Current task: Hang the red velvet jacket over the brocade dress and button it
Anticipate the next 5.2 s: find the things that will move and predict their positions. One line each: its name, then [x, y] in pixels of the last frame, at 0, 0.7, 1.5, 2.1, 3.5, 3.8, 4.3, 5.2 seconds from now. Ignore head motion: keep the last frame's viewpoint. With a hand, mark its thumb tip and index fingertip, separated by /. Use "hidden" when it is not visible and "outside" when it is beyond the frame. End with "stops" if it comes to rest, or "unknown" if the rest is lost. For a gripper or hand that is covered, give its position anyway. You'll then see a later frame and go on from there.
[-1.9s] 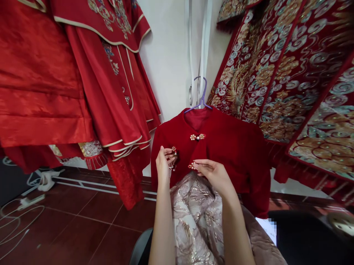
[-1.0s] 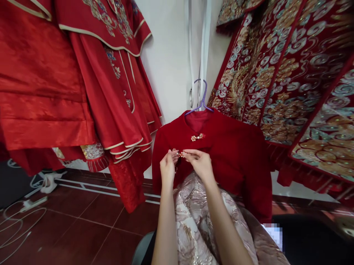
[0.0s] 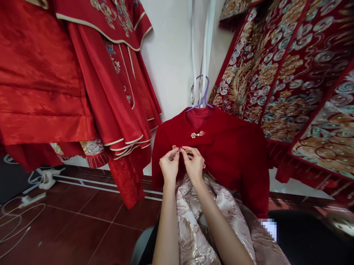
left hand: [179, 153]/[178, 148] [176, 151]/[176, 147] [175, 175]/[175, 164] [184, 174]/[181, 170] [192, 170]/[187, 166] stops
right hand: [185, 150]/[183, 148] [190, 153]/[188, 150] [211, 170]/[207, 167] [201, 175]/[200, 173] [192, 164]/[194, 164] stops

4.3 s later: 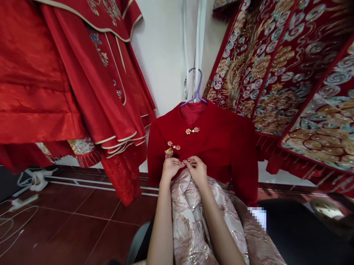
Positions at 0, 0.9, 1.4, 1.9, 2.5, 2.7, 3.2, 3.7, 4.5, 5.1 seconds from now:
left hand: [187, 166]/[181, 163] [185, 166]/[182, 163] [176, 160]/[174, 158] [183, 165]/[182, 164] [186, 164]/[181, 165] [185, 164]/[182, 165] [184, 164]/[182, 165] [184, 165]/[181, 166] [179, 161]/[178, 160] [178, 158]/[177, 158]
right hand: [186, 160]/[187, 161] [186, 161]/[187, 161] [200, 156]/[202, 159] [190, 163]/[190, 162] [189, 164]/[190, 163] [188, 164]/[189, 163] [188, 164]/[190, 163] [187, 165]/[189, 164] [185, 165]/[189, 164] [184, 165]/[189, 164]

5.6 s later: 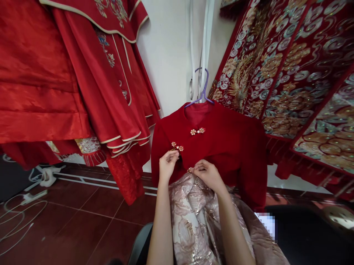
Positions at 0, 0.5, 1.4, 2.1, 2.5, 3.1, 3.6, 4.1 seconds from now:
red velvet jacket: [210, 146] [210, 147] [210, 147] [214, 148] [218, 149] [220, 147] [220, 148] [217, 151]
left hand: [179, 154]/[178, 152] [176, 149]/[180, 147] [178, 149]/[178, 147] [198, 132]/[199, 131] [201, 136]/[200, 134] [201, 132]/[201, 133] [203, 132]/[201, 129] [183, 126]/[187, 113]
right hand: [191, 170]/[195, 168] [199, 179]/[201, 175] [195, 180]/[198, 176] [208, 187]/[210, 181] [209, 184]/[209, 180] [212, 172]/[212, 170] [214, 172]/[214, 170] [195, 127]/[222, 111]

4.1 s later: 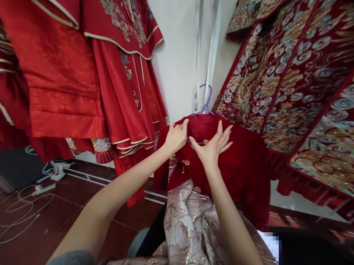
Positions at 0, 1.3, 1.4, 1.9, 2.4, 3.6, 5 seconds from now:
red velvet jacket: [215, 159] hidden hidden [166, 176] stops
pink brocade dress: [199, 228] [199, 228] [199, 228] [204, 217] [204, 216] [199, 218] [200, 221]

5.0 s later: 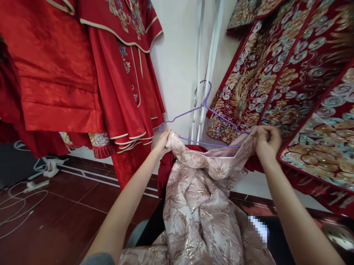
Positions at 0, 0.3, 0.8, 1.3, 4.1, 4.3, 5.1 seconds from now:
red velvet jacket: [165, 171] [165, 171] [165, 171] [165, 171] [168, 162] [165, 163] [218, 128]
pink brocade dress: [204, 206] [201, 207] [202, 206] [202, 206] [198, 220] stops
left hand: [171, 126]/[175, 134] [173, 129]/[179, 137] [159, 136]/[158, 139] [159, 129]/[160, 130] unknown
right hand: [260, 130]/[258, 131] [231, 122]/[229, 124] [233, 123]/[232, 125] [234, 123]/[232, 124] [243, 145]/[240, 149] [244, 147]/[242, 149] unknown

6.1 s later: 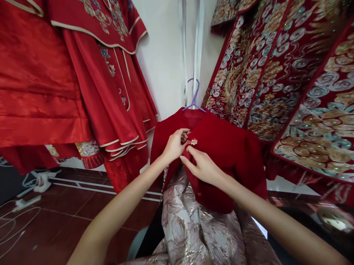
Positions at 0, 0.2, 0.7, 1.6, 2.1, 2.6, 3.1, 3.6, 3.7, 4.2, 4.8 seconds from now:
red velvet jacket: [213, 155] [211, 155] [209, 155] [209, 154] [209, 155] [209, 156] [209, 153] [208, 154] [207, 154] stops
left hand: [190, 143]/[192, 132] [186, 140]/[186, 132] [191, 139]/[189, 134] [190, 139]/[191, 136] [192, 140]/[192, 139] stops
right hand: [182, 158]/[185, 160] [194, 150]/[197, 151] [197, 136]/[199, 131] [199, 136]/[195, 133] [197, 137]/[194, 134] [195, 138]/[201, 129] [197, 155]/[205, 143] [182, 163]/[186, 156] [175, 163]/[177, 155] [182, 156]/[182, 149] [181, 155]/[181, 150]

